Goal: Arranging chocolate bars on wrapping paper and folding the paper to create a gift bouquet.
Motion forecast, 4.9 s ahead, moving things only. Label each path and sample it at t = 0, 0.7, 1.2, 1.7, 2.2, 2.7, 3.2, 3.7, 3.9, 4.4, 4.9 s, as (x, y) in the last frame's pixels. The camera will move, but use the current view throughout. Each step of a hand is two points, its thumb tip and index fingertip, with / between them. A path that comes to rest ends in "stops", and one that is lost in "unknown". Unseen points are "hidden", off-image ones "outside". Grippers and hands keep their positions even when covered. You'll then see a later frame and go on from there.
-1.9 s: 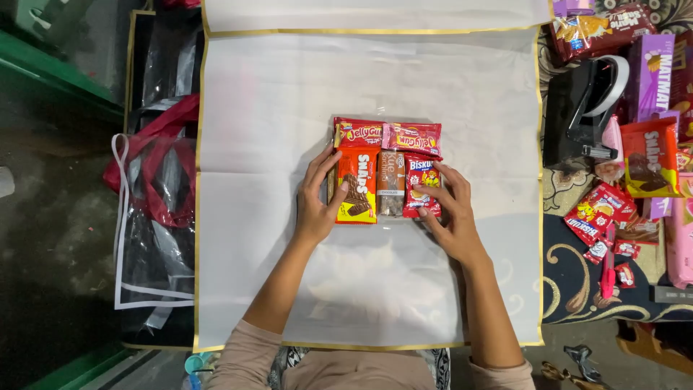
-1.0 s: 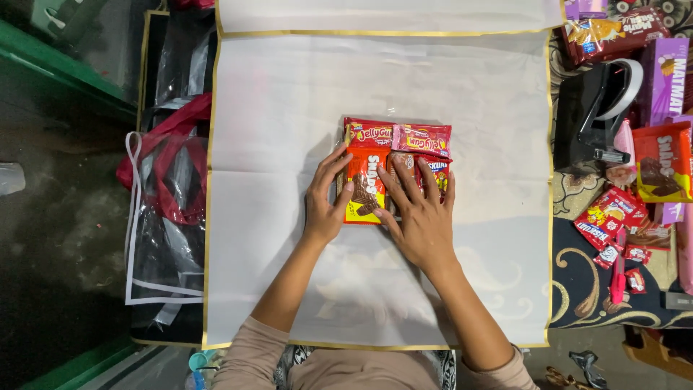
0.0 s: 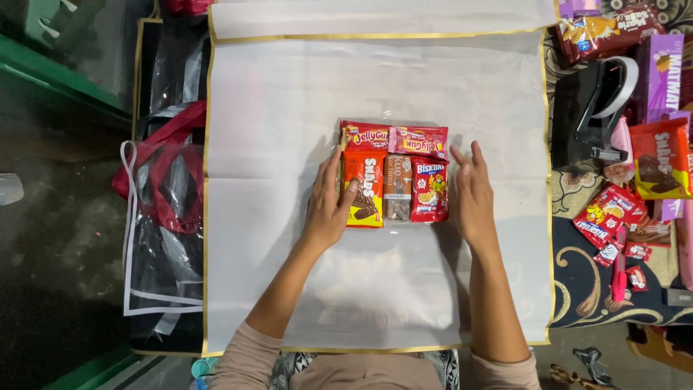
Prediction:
left hand: (354, 184)/(338, 147) (357, 127)/(370, 120) (375, 137)/(382, 120) (363, 132)/(375, 107) (395, 118)/(396, 108) (382, 113)/(384, 110) (349, 165)/(342, 135) (373, 198)/(376, 160) (376, 198)/(379, 162) (366, 197)/(372, 161) (365, 189)/(365, 140)
right hand: (469, 164)/(454, 146) (447, 125)/(426, 120) (449, 129)/(430, 120) (449, 130)/(429, 122) (450, 128)/(428, 120) (448, 130)/(428, 121) (429, 154)/(418, 138) (416, 182)/(409, 151) (405, 190)/(398, 159) (410, 185)/(400, 158) (414, 175)/(402, 151)

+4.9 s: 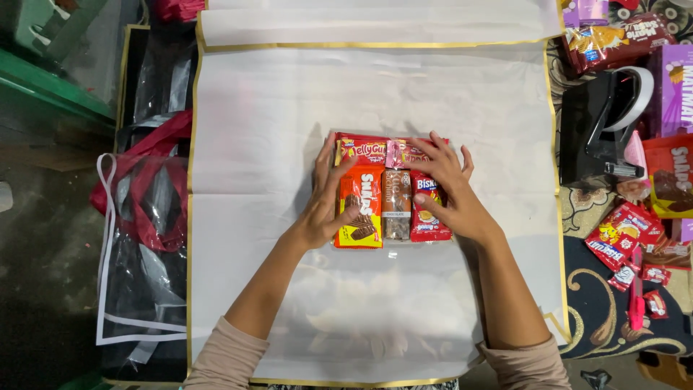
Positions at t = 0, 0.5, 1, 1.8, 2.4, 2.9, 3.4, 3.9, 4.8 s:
left hand: (361, 211)/(360, 157) (350, 190)/(347, 145) (334, 181)/(321, 134) (285, 159)/(298, 131) (361, 198)/(340, 141) (326, 167)/(326, 138) (322, 170)/(323, 153) (323, 187)/(325, 159) outside/(381, 323)
right hand: (414, 195)/(401, 168) (461, 151)/(428, 143) (469, 152)/(454, 122) (459, 156)/(459, 119) (447, 159)/(449, 122) (453, 158)/(456, 135) (454, 159)/(476, 146) (475, 179)/(481, 161) (399, 389)/(386, 322)

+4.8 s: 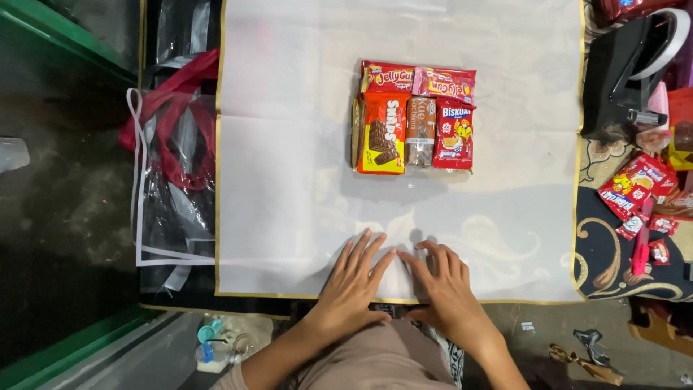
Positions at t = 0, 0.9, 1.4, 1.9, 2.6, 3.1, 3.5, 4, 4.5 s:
left hand: (397, 320)/(395, 249) (371, 262)/(358, 261) (364, 265)/(350, 254) (364, 265)/(351, 255) (364, 263)/(353, 254) (347, 255)/(370, 241) (377, 273)/(383, 257) (360, 275)/(361, 252) (326, 255)/(323, 251)
right hand: (408, 316)/(399, 252) (423, 268)/(434, 271) (425, 264)/(430, 258) (421, 263)/(425, 243) (435, 252)/(435, 257) (628, 282)/(631, 279) (550, 327)/(585, 259) (431, 275)/(428, 266) (430, 266)/(431, 263)

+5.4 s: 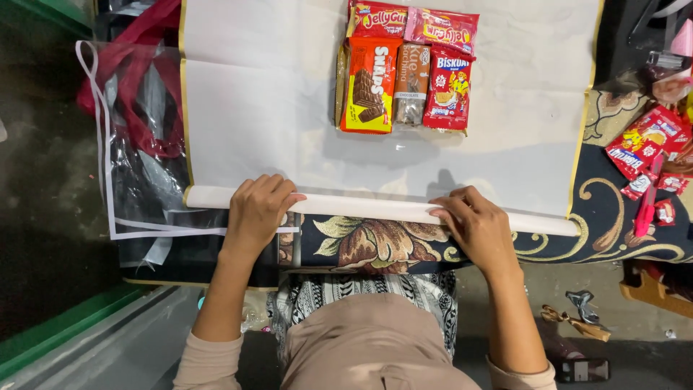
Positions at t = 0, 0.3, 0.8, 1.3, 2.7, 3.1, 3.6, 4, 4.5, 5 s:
left hand: (304, 197)/(290, 196) (306, 193)/(292, 188) (303, 190)/(286, 192) (300, 191)/(285, 198) (335, 219)/(328, 201) (333, 215)/(331, 197) (331, 217)/(330, 202) (332, 202)/(324, 198) (335, 180)/(314, 177) (323, 172)/(295, 169)
right hand: (432, 210)/(437, 205) (434, 209)/(438, 203) (448, 203)/(451, 203) (467, 194)/(473, 201) (444, 228)/(457, 209) (445, 220)/(452, 210) (447, 222)/(451, 212) (454, 206)/(461, 205) (460, 183)/(465, 181) (468, 172)/(476, 169)

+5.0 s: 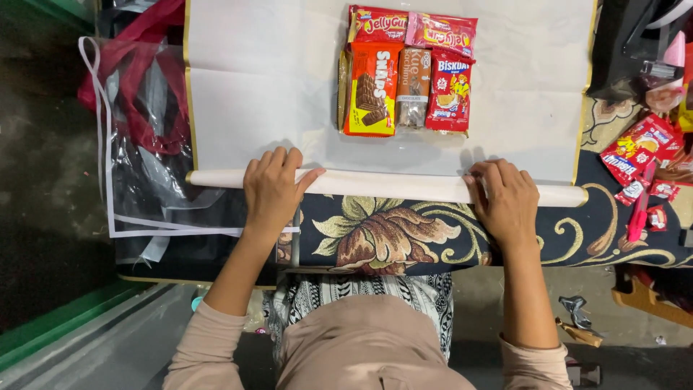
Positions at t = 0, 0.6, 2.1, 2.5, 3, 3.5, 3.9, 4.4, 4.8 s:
left hand: (324, 172)/(297, 168) (331, 199)/(324, 179) (327, 168)/(325, 151) (318, 150)/(315, 144) (323, 143)/(321, 137) (320, 147)/(321, 141) (313, 165)/(319, 156) (300, 170)/(296, 156) (306, 169)/(300, 166)
right hand: (467, 175)/(475, 171) (459, 204)/(467, 186) (461, 171)/(470, 160) (470, 156)/(475, 157) (472, 152)/(479, 152) (471, 150)/(478, 151) (472, 165)/(474, 161) (468, 175)/(479, 172) (467, 179)/(474, 174)

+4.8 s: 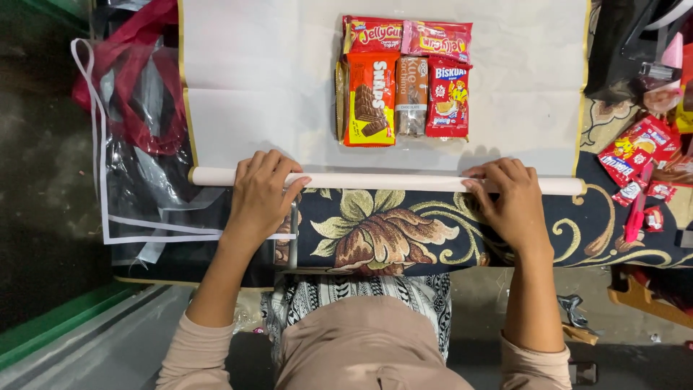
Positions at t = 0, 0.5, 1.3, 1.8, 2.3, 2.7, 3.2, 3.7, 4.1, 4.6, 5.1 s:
clear plastic bag with red handles: (141, 138) (141, 138) (141, 138) (141, 138) (139, 136) (140, 124) stops
left hand: (305, 178)/(299, 175) (310, 182)/(306, 181) (307, 175)/(304, 178) (308, 175)/(304, 170) (312, 193)/(315, 186) (253, 174)/(235, 149) (279, 193)/(289, 182) (289, 173)/(281, 167) (287, 168)/(278, 149) (307, 178)/(296, 156) (300, 154)/(294, 153)
right hand: (466, 183)/(473, 178) (459, 194)/(463, 188) (462, 191)/(464, 195) (456, 192)/(460, 178) (451, 204)/(453, 191) (456, 202)/(454, 192) (456, 197)/(454, 190) (468, 170)/(471, 168) (467, 159)/(472, 155) (468, 166)/(470, 163) (458, 163)/(467, 157)

